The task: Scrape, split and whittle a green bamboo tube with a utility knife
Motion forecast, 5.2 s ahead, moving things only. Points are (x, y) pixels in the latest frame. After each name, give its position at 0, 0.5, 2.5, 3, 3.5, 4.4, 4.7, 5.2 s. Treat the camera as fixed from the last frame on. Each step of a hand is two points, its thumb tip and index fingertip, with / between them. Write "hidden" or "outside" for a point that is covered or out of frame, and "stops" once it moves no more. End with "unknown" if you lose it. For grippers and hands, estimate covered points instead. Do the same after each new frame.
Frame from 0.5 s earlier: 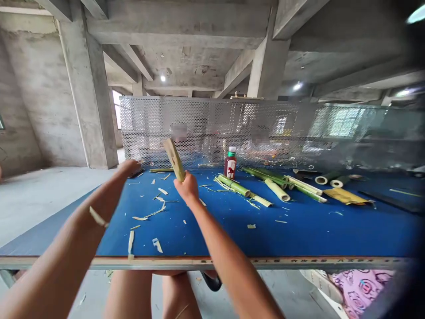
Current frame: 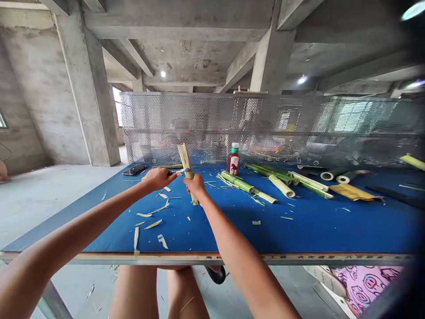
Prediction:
whittled green bamboo tube: (189, 174) (186, 180) hidden hidden (201, 163) (203, 178) (199, 177) (205, 172)
yellow utility knife: (167, 175) (153, 147) hidden hidden hidden (157, 150) (176, 169) (176, 177)
left hand: (176, 173)/(165, 178) (162, 143)/(153, 152) unknown

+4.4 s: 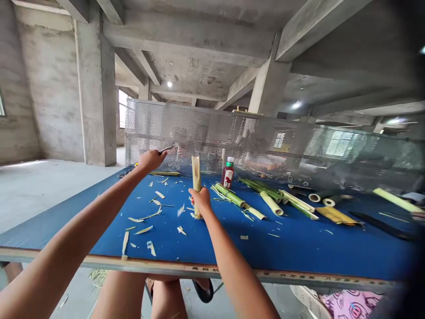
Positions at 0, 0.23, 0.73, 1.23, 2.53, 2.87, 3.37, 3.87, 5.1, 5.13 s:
whittled green bamboo tube: (197, 187) (193, 186) (200, 182) (196, 190) (192, 189) (195, 185) (187, 180) (194, 187) (189, 191) (191, 190)
yellow utility knife: (156, 156) (173, 176) (172, 184) (165, 172) (144, 159) (165, 184) (137, 158) (167, 187) (140, 162) (140, 162)
left hand: (166, 150)/(156, 158) (182, 176)/(171, 179) (183, 183)/(171, 189) (172, 169)/(161, 173) (161, 156)/(149, 163) (175, 181)/(165, 187) (153, 157)/(142, 164) (178, 190)/(168, 192) unknown

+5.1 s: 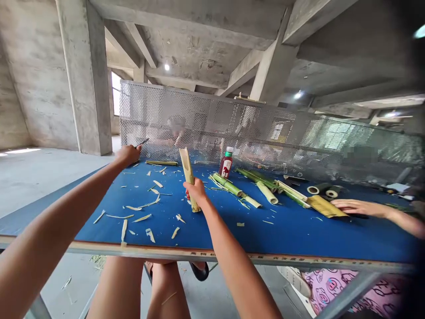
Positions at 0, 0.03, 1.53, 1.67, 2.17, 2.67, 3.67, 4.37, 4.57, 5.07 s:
whittled green bamboo tube: (190, 180) (192, 180) (198, 171) (198, 170) (195, 173) (198, 177) (195, 175) (196, 172) stops
yellow utility knife: (140, 151) (139, 150) (169, 177) (169, 177) (166, 159) (152, 152) (161, 187) (169, 180) stops
right hand: (186, 185)/(188, 183) (186, 184)/(188, 182) (196, 180)/(198, 177) (198, 180)/(201, 176) (197, 182)/(199, 179) (190, 181)/(192, 180) (189, 181)/(192, 178) (191, 184)/(196, 176) (191, 184)/(195, 180) (190, 184)/(194, 181)

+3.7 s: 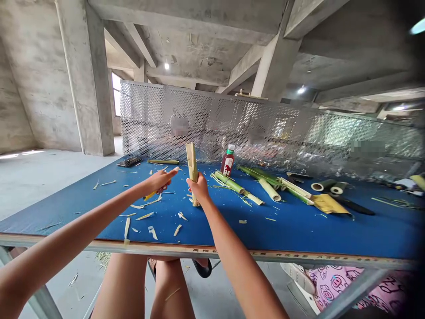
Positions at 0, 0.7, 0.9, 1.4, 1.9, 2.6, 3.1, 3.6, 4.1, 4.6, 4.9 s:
whittled green bamboo tube: (193, 174) (194, 171) (195, 170) (196, 171) (187, 181) (186, 175) (184, 176) (189, 178) (190, 171) (183, 170) (180, 169)
yellow utility knife: (159, 186) (167, 179) (168, 178) (166, 179) (156, 178) (159, 186) (155, 186) (154, 161) (146, 172) (169, 196) (177, 185)
left hand: (178, 167)/(168, 183) (186, 169)/(175, 180) (185, 169)/(177, 182) (175, 179)/(166, 185) (168, 178)/(158, 186) (169, 177)/(167, 185) (168, 177)/(164, 187) (162, 163)/(161, 165) (163, 164)/(158, 162) (185, 179)/(186, 187) (179, 177)/(180, 183)
right hand: (188, 180)/(191, 177) (189, 183)/(194, 175) (189, 182)/(193, 179) (189, 183)/(193, 180) (184, 189)/(189, 185) (185, 186)/(189, 180) (185, 187)/(185, 183) (190, 174)/(187, 183) (182, 177)/(184, 178) (182, 175)/(175, 182) (181, 173)/(179, 175)

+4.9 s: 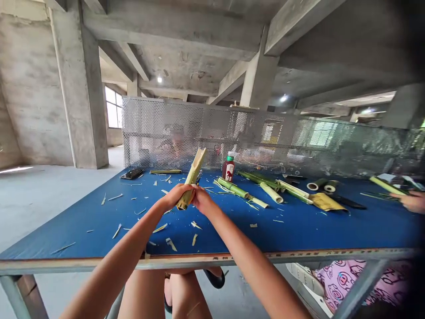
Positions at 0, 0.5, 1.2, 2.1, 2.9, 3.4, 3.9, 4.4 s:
whittled green bamboo tube: (191, 179) (180, 172) (178, 176) (175, 180) (174, 176) (172, 174) stops
yellow utility knife: (190, 195) (198, 179) (198, 190) (192, 194) (195, 189) (193, 181) (231, 162) (194, 180)
left hand: (193, 187)/(194, 193) (184, 184)/(179, 184) (181, 188)/(176, 188) (178, 191)/(173, 191) (176, 188)/(171, 188) (173, 188)/(170, 188) stops
right hand: (192, 183)/(190, 185) (195, 184)/(196, 183) (195, 193)/(196, 191) (188, 196)/(187, 185) (192, 189)/(194, 184) (192, 181)/(196, 174) (212, 162)/(216, 162) (188, 179)/(195, 184)

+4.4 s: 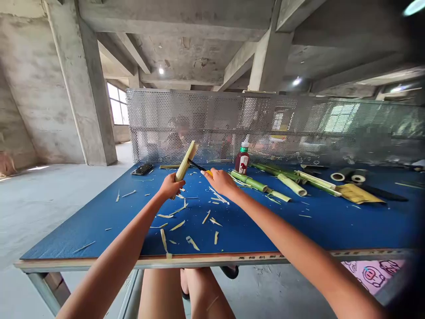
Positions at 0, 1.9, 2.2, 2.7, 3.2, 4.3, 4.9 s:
yellow utility knife: (209, 173) hidden (221, 175) (208, 173) (263, 155) (254, 157) (212, 176)
left hand: (185, 183)/(182, 181) (187, 184)/(184, 182) (183, 182)/(180, 180) (179, 181)/(177, 178) (176, 181)/(173, 178) (182, 184)/(180, 181) (184, 184)/(182, 183)

